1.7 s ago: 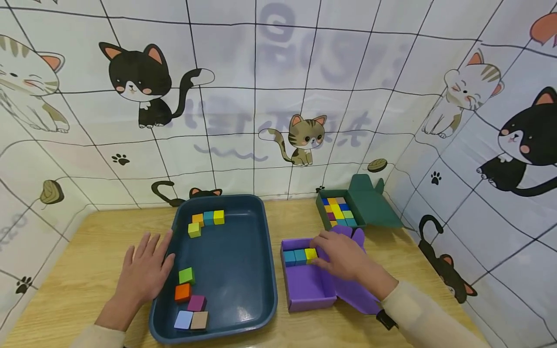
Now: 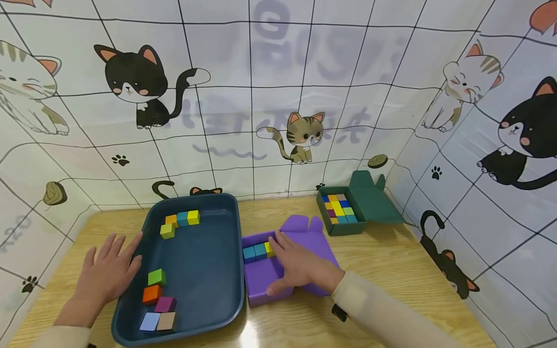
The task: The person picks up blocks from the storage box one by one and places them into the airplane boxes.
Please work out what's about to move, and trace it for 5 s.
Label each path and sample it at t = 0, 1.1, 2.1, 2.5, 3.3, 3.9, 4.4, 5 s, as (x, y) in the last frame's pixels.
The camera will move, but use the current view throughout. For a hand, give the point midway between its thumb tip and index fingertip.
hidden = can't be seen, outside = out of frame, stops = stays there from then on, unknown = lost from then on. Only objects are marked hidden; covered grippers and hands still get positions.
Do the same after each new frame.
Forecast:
pale yellow block: (167, 231) (167, 231) (166, 229) (169, 233) (180, 229) (220, 225) (250, 237) (255, 248)
left hand: (144, 244) (150, 228) (161, 230) (166, 232) (180, 228) (220, 226) (251, 238) (256, 247)

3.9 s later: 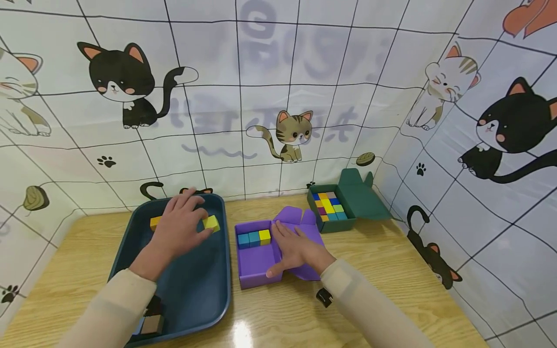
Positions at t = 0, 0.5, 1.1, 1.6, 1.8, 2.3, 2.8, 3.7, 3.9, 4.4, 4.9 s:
pale yellow block: (211, 224) (242, 236) (246, 247) stops
bright yellow block: (180, 218) (180, 218) (180, 218) (180, 218) (180, 218) (180, 218) (180, 218) (182, 218) (183, 220) (186, 228) (199, 219)
left hand: (211, 226) (243, 237) (247, 246) (248, 242) (249, 241) (212, 218) (189, 221) (182, 222) (181, 221) (185, 226) (199, 220)

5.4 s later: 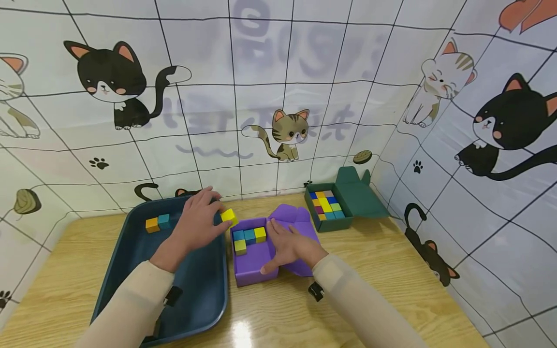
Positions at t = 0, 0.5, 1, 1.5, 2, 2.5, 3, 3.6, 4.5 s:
bright yellow block: (229, 217) (249, 234) (252, 241) stops
left hand: (230, 219) (251, 235) (255, 242) (252, 245) (250, 244) (210, 223) (176, 225) (168, 223) (168, 224)

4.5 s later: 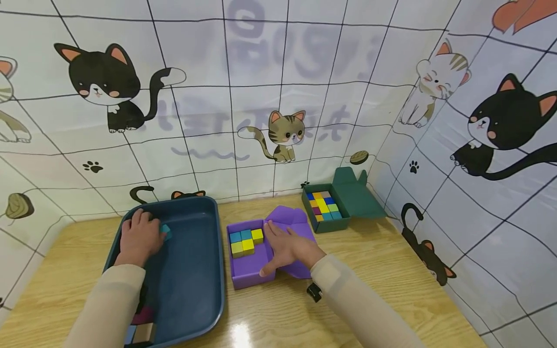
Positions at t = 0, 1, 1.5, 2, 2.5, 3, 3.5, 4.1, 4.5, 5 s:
teal block: (166, 231) (194, 215) (233, 224) (252, 235) (257, 240) stops
left hand: (164, 227) (195, 217) (236, 225) (256, 236) (259, 241) (259, 241) (226, 219) (161, 228) (153, 227) (148, 229)

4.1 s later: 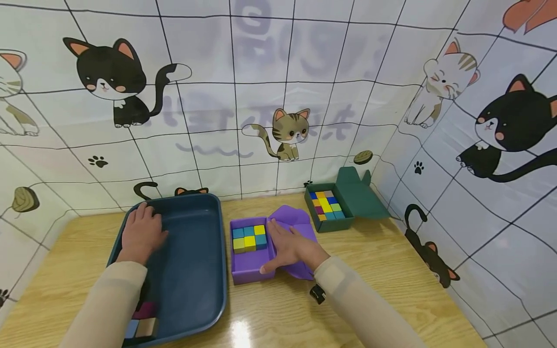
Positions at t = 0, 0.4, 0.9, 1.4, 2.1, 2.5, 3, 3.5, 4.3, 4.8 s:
light orange block: (154, 224) (155, 224) (157, 224) (157, 230) (185, 224) (204, 218) (239, 232) (242, 245) (245, 249) (242, 251)
left hand: (164, 225) (157, 223) (152, 225) (151, 227) (184, 224) (205, 219) (242, 233) (246, 248) (247, 251) (221, 232)

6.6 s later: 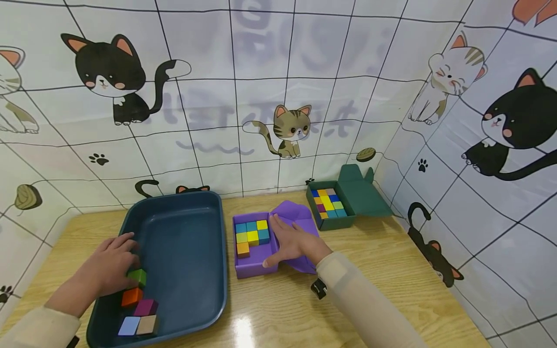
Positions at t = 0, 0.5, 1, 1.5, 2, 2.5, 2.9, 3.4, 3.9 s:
green block: (138, 277) (137, 270) (160, 245) (200, 231) (238, 229) (253, 241) (253, 246) stops
left hand: (141, 281) (138, 274) (160, 246) (201, 231) (239, 229) (256, 244) (255, 247) (253, 245) (237, 239)

